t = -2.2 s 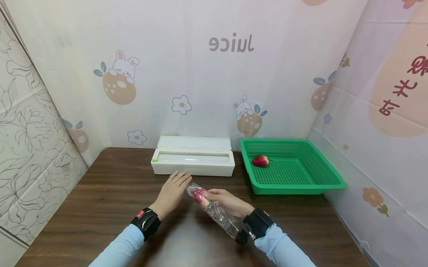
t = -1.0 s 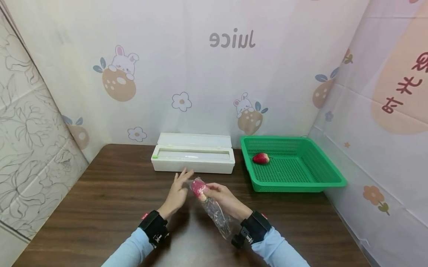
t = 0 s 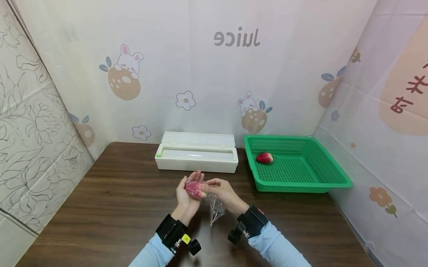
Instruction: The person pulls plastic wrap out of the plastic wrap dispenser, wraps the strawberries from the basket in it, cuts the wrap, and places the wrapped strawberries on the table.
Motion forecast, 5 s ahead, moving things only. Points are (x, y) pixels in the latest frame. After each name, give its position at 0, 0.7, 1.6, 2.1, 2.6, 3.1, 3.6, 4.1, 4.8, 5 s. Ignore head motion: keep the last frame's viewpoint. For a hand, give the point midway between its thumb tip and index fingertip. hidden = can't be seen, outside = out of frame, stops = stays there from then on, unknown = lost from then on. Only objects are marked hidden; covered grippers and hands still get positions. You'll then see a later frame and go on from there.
plastic-wrapped strawberry: (195, 190) (194, 193) (196, 204) (201, 212) (206, 213) (207, 207) (209, 210) (206, 204) (208, 203) (208, 200)
left hand: (197, 175) (199, 178) (206, 196) (213, 206) (216, 205) (215, 200) (219, 208) (214, 201) stops
right hand: (209, 186) (207, 188) (221, 184) (225, 175) (225, 172) (211, 181) (215, 179) (219, 171) (214, 179) (213, 180)

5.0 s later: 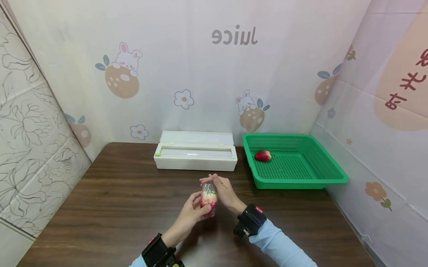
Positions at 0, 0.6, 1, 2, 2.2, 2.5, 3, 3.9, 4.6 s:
plastic-wrapped strawberry: (209, 200) (206, 196) (207, 196) (211, 194) (211, 194) (211, 194) (209, 192) (201, 196) (128, 162)
left hand: (213, 199) (208, 197) (209, 195) (209, 197) (209, 197) (210, 197) (209, 194) (202, 195) (128, 162)
right hand: (213, 179) (215, 178) (214, 178) (214, 179) (214, 180) (215, 181) (215, 179) (207, 181) (219, 202)

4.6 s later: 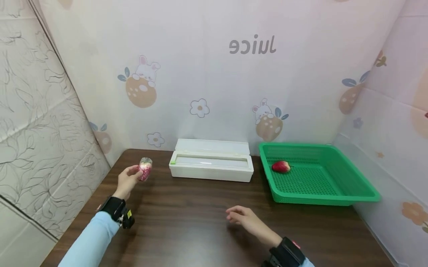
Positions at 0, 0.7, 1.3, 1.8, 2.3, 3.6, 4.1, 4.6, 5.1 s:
left hand: (144, 169) (143, 173) (142, 175) (141, 171) (165, 160) (186, 163) (186, 163) (186, 162) (186, 158)
right hand: (234, 214) (245, 228) (245, 233) (245, 231) (249, 203) (248, 170) (248, 168) (249, 165) (250, 162)

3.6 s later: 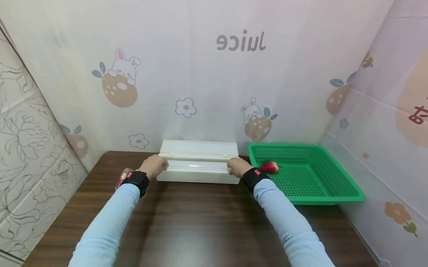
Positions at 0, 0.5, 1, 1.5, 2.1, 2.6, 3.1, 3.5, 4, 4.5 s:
clear plastic wrap sheet: (197, 166) (197, 166) (197, 165) (199, 163) (199, 164) (199, 162) (198, 157) (199, 153) (198, 147) (198, 141)
left hand: (172, 167) (172, 167) (172, 166) (172, 162) (172, 163) (170, 160) (168, 152) (167, 145) (165, 134) (164, 122)
right hand: (237, 173) (237, 171) (239, 168) (239, 164) (240, 166) (242, 161) (244, 154) (246, 147) (248, 136) (251, 125)

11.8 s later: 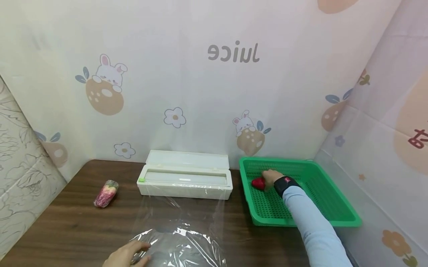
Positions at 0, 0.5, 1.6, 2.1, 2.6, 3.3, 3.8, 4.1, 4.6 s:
red strawberry: (259, 183) (261, 184) (258, 176) (220, 216) (190, 265) outside (181, 234) (179, 231) (179, 235)
clear plastic wrap sheet: (182, 230) (181, 230) (180, 234) (177, 235) (175, 237) (175, 235) (179, 228) (180, 225) (180, 223)
left hand: (157, 256) (163, 259) (168, 265) (178, 259) outside outside (184, 234) (184, 232) (183, 236)
right hand: (272, 187) (271, 185) (267, 178) (229, 220) outside outside (191, 239) (189, 235) (189, 239)

